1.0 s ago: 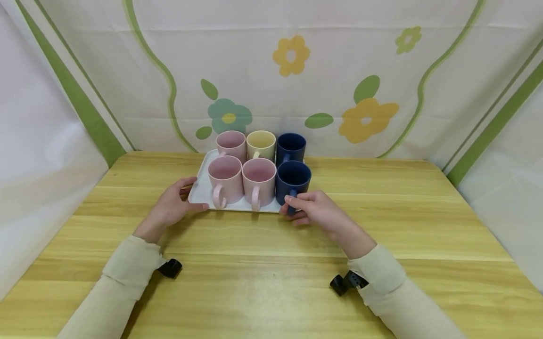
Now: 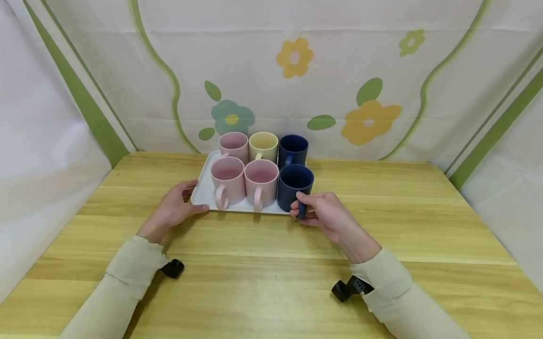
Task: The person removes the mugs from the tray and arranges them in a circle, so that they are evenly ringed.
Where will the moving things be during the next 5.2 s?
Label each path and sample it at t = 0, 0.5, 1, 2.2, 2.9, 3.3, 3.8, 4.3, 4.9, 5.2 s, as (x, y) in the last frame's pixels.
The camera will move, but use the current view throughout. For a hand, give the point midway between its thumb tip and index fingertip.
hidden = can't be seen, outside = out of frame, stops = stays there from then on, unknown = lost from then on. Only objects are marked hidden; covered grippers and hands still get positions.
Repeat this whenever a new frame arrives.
dark blue mug: (295, 186) (295, 186) (296, 187) (320, 166) (344, 157) (347, 161) (355, 164) (359, 165) stops
right hand: (294, 201) (296, 199) (297, 198) (322, 179) (345, 168) (350, 170) (358, 171) (361, 172) stops

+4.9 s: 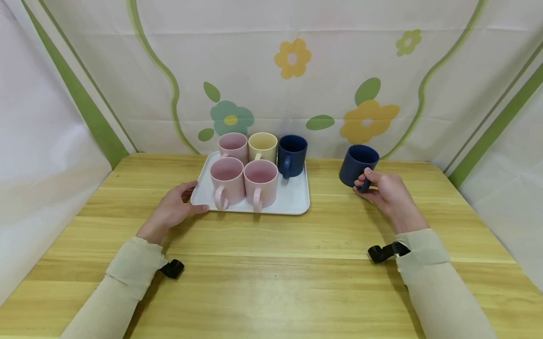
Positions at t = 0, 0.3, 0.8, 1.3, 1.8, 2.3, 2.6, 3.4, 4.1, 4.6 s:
right hand: (363, 172) (364, 170) (363, 164) (362, 162) (365, 164) (373, 151) (353, 148) (293, 175) (267, 196) (258, 202)

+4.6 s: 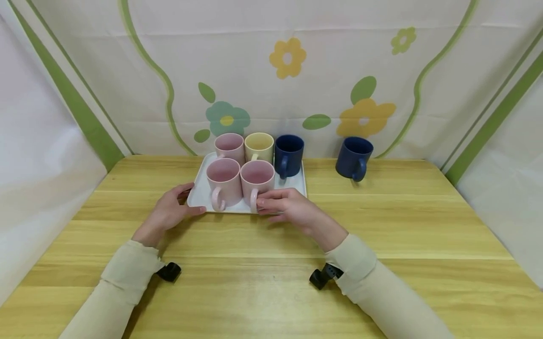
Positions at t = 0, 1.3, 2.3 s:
right hand: (255, 203) (261, 199) (270, 190)

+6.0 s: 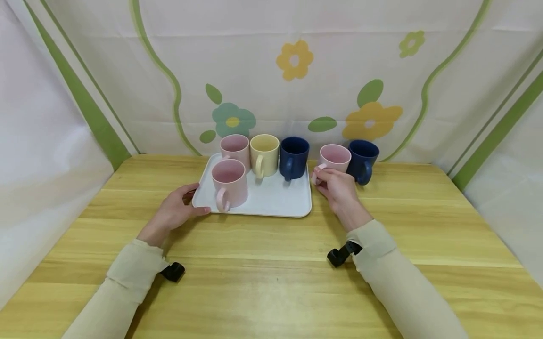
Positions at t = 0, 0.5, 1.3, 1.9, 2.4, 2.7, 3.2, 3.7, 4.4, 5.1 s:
pink mug: (230, 183) (230, 183) (230, 183) (230, 183) (229, 181) (229, 181) (228, 183) (233, 186) (239, 187) (261, 185)
right hand: (317, 168) (320, 172) (271, 185) (233, 200) (218, 203) (215, 203) (218, 204) (233, 196) (245, 196) (270, 194)

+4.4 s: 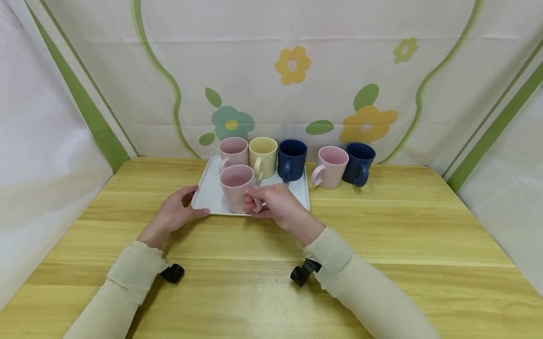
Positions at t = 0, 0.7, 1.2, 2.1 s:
pink mug: (238, 188) (260, 186) (283, 185) (344, 187)
right hand: (244, 197) (269, 196) (294, 196) (365, 201)

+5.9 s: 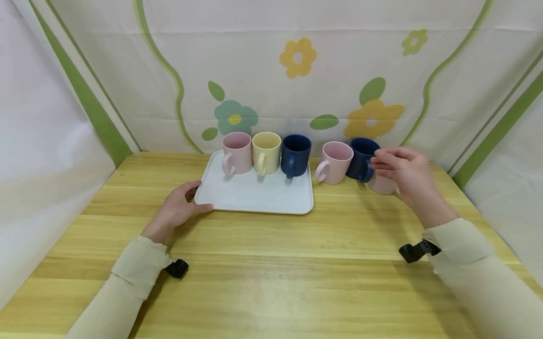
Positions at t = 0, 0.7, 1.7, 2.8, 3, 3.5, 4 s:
dark blue mug: (295, 155) (295, 155) (296, 154) (294, 168) (295, 170) (297, 176) (306, 181)
right hand: (378, 152) (305, 167) (284, 167) (293, 173) (294, 176) (299, 182) (310, 190)

